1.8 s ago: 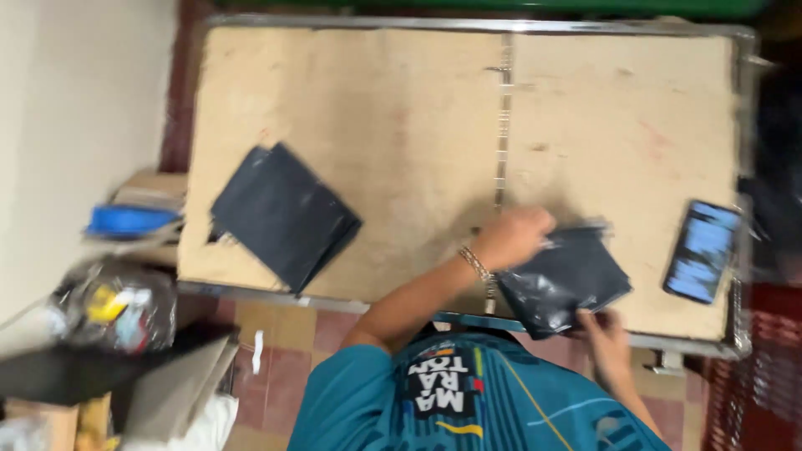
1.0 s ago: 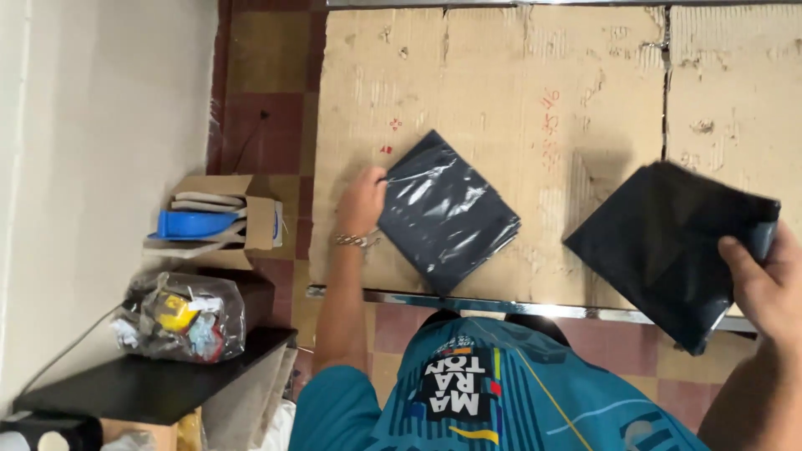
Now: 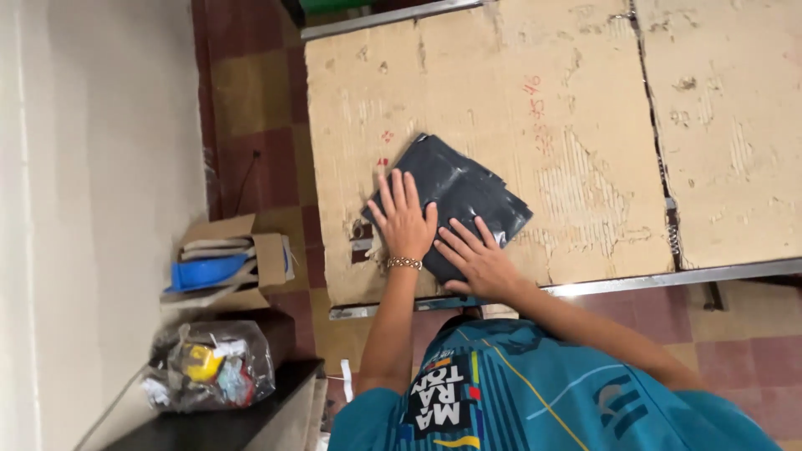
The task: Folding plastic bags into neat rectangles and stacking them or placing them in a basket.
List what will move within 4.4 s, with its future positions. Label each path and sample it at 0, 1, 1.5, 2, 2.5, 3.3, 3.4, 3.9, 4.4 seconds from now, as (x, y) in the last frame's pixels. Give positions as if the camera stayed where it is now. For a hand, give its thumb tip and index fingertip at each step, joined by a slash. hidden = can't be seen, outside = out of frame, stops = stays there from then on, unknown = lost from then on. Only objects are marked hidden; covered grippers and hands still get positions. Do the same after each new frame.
black plastic bag: (454, 203) outside outside outside hidden hidden hidden hidden hidden
black plastic bag: hidden hidden hidden hidden outside (500, 37) (524, 109) (554, 227) (463, 131)
black plastic bag: hidden hidden hidden hidden outside (721, 23) (720, 53) (687, 46) (687, 46)
left hand: (432, 206)/(408, 175) outside outside (559, 141)/(553, 139) outside (462, 189)/(435, 184) (476, 253)/(439, 244) (464, 288)/(434, 280) (396, 236)/(378, 248)
right hand: (439, 290)/(433, 246) outside outside outside outside (618, 197)/(600, 210) (569, 232)/(570, 216) (604, 278)/(605, 272) (561, 149)/(567, 147)

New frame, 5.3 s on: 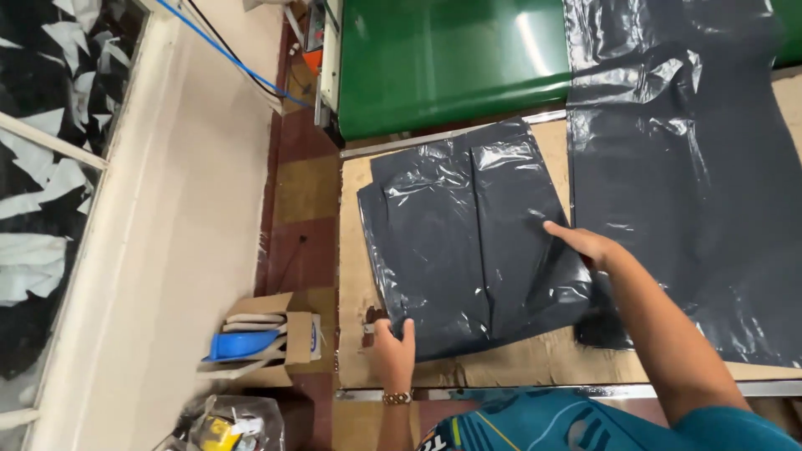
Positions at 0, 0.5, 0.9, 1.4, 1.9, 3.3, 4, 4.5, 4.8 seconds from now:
black plastic bag: (471, 241) (482, 228) (484, 232) (478, 225) (474, 228) (481, 270) (492, 274) (477, 312) (483, 291)
left hand: (407, 322)/(392, 328) (404, 306)/(393, 305) (428, 336)/(406, 349) (430, 314)/(414, 301) (464, 249)/(453, 221) (495, 260)/(476, 230) (441, 337)/(430, 340) (413, 276)/(444, 318) (410, 290)/(410, 300)
right hand: (543, 221)/(552, 242) (541, 197)/(542, 202) (587, 282)/(589, 270) (547, 288)/(556, 267) (481, 233)/(477, 204) (466, 262)/(470, 225) (462, 344)/(459, 297) (504, 357)/(489, 347) (524, 320)/(509, 320)

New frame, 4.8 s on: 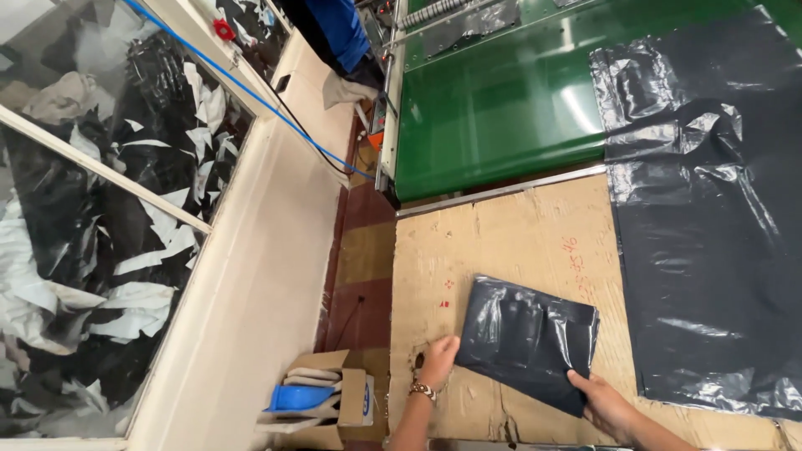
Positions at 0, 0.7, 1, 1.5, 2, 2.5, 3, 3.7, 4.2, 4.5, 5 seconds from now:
black plastic bag: (526, 342) (489, 355) (496, 351) stops
black plastic bag: (708, 219) (708, 219) (768, 234) (780, 212) (785, 198) outside (765, 309) (711, 271) (705, 268) (766, 293) (751, 302)
left hand: (454, 339)/(453, 350) (465, 336)/(455, 329) (662, 351)/(627, 332) (661, 345)/(646, 337) (768, 419)/(712, 357) outside/(730, 445) (642, 244)/(639, 245) (589, 239)/(573, 244) (713, 254)/(709, 250) (603, 238)/(661, 241) (637, 282)/(605, 263)
right hand: (569, 371)/(555, 373) outside outside outside outside outside outside (763, 180)/(782, 178) (733, 188)/(752, 177) outside outside

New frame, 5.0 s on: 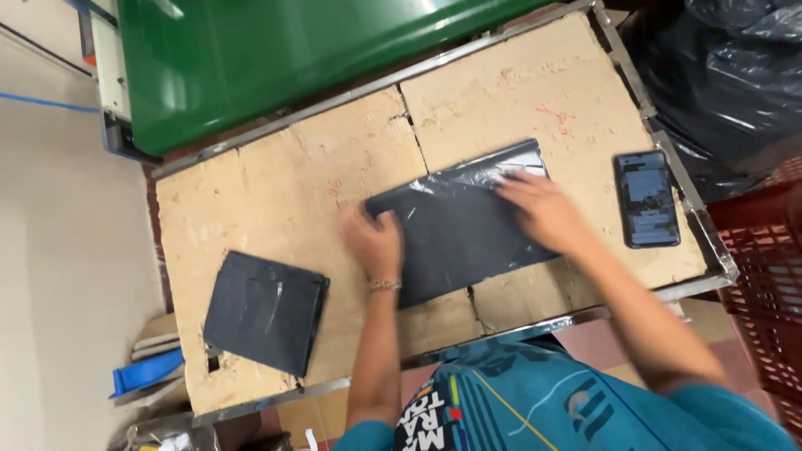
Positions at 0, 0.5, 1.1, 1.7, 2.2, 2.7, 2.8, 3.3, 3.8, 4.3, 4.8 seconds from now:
black plastic bag: (464, 225) (462, 225) (484, 237) (505, 243) (280, 295) (286, 304) (286, 312) (400, 275) outside outside outside
left hand: (390, 216)/(359, 203) (423, 312)/(405, 281) (416, 221)/(420, 224) (457, 239)/(437, 237) (210, 303)/(194, 302) (245, 285)/(228, 277) (251, 289)/(238, 276) (379, 265)/(328, 221) (758, 313)/(762, 319) (671, 293)/(670, 296) (632, 299)/(634, 301)
right hand: (529, 219)/(504, 199) (484, 245)/(476, 213) (522, 269)/(513, 277) (532, 265)/(533, 259) (311, 312)/(312, 301) (289, 309)/(304, 267) (274, 316)/(282, 261) (460, 307)/(461, 312) outside outside outside

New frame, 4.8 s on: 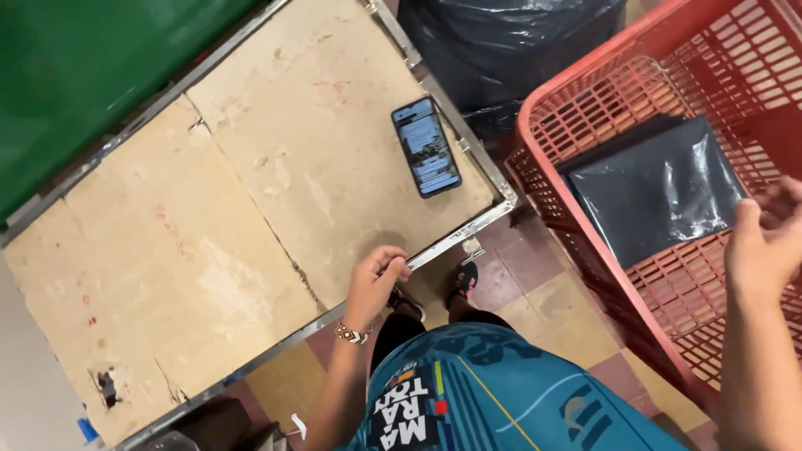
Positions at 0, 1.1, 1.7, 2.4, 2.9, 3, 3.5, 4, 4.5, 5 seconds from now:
black plastic bag: hidden hidden hidden outside outside outside outside (78, 312) (97, 300) (120, 284)
black plastic bag: hidden hidden hidden outside (154, 16) (160, 78) (241, 150) stops
left hand: (399, 258)/(407, 258) (321, 309)/(330, 305) (109, 219)/(131, 217) (47, 174)/(80, 159) (72, 257)/(103, 263) (56, 302)/(76, 298) outside outside (120, 388)/(122, 393) (135, 303)/(112, 285)
right hand: (738, 203)/(766, 188) (453, 182)/(445, 164) (273, 122)/(270, 119) (207, 37)/(230, 49) (278, 157)/(280, 163) (282, 227)/(280, 230) (184, 418)/(189, 402) (183, 269)/(202, 255) (238, 284)/(250, 275) (126, 188)/(105, 156)

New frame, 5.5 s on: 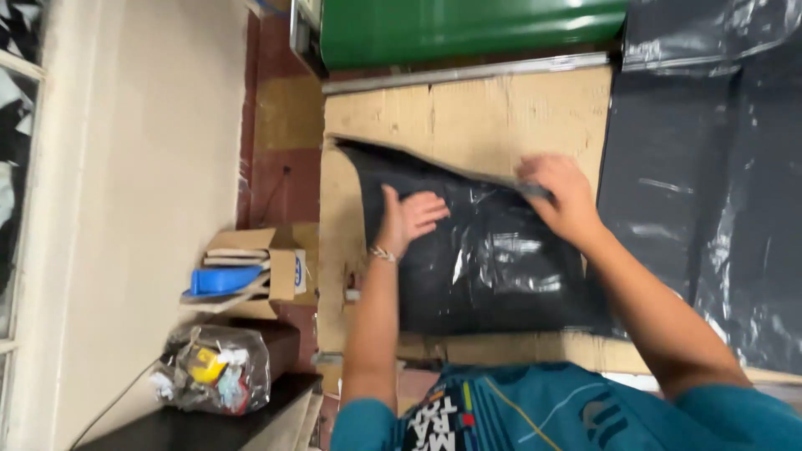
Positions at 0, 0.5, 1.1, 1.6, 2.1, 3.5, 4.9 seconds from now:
black plastic bag: (476, 244) (466, 276) (477, 290) (465, 321) (450, 290) (484, 297) (484, 297)
black plastic bag: (714, 175) (714, 175) (714, 175) (714, 175) (714, 175) outside (698, 280)
left hand: (385, 190)/(431, 198) (378, 231)/(358, 218) (430, 341)/(405, 290) (450, 323)/(451, 330) (395, 274)/(386, 271) outside (650, 227)/(603, 208)
right hand: (521, 188)/(522, 182) (530, 322)/(535, 296) (508, 258)/(529, 219) (466, 357)/(463, 358) (656, 328)/(650, 323) outside outside

